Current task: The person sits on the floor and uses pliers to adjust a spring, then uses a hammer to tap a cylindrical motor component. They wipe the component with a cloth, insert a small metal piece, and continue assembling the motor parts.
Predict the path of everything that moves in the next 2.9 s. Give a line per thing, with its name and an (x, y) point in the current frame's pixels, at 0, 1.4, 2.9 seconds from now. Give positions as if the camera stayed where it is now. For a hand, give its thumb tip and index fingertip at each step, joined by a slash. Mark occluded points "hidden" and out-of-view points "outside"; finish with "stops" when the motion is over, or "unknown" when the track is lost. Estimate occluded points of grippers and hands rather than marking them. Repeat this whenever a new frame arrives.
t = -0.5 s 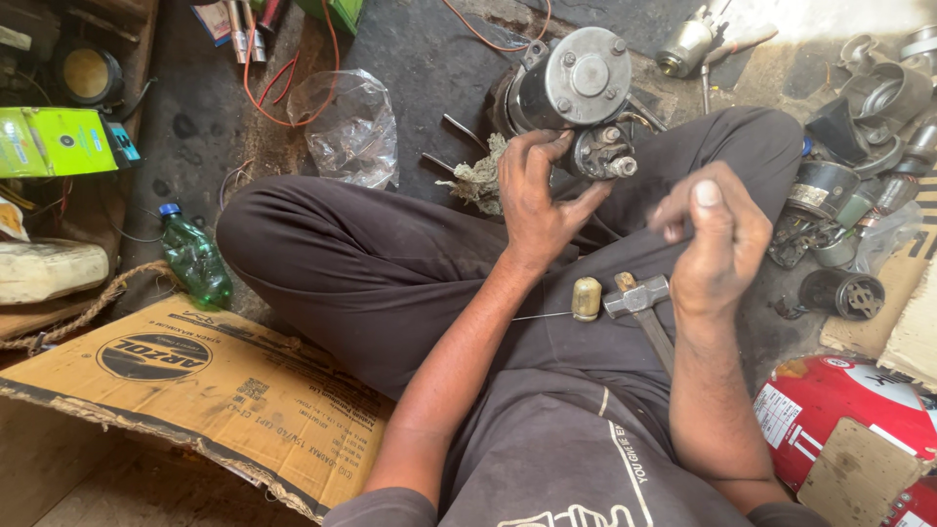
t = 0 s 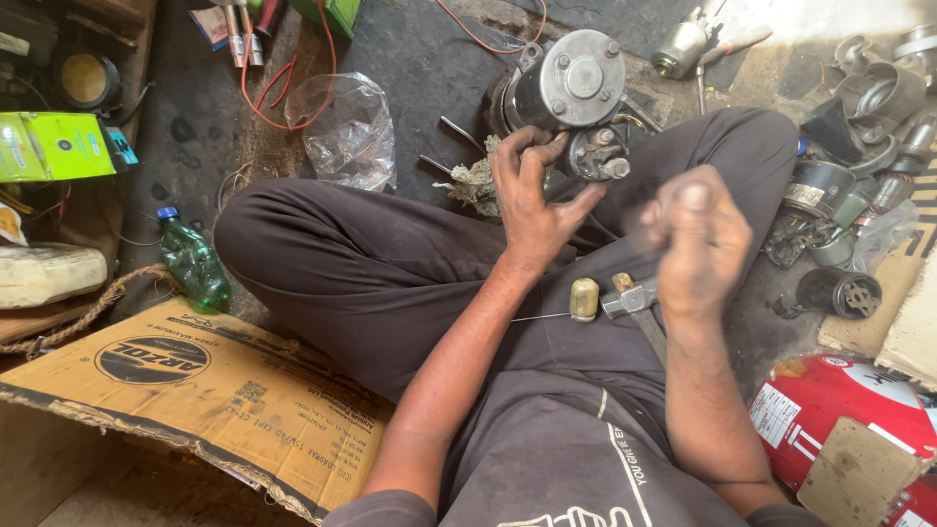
right hand: (700, 193)/(657, 215) (637, 184)/(641, 199) (629, 114)/(642, 89)

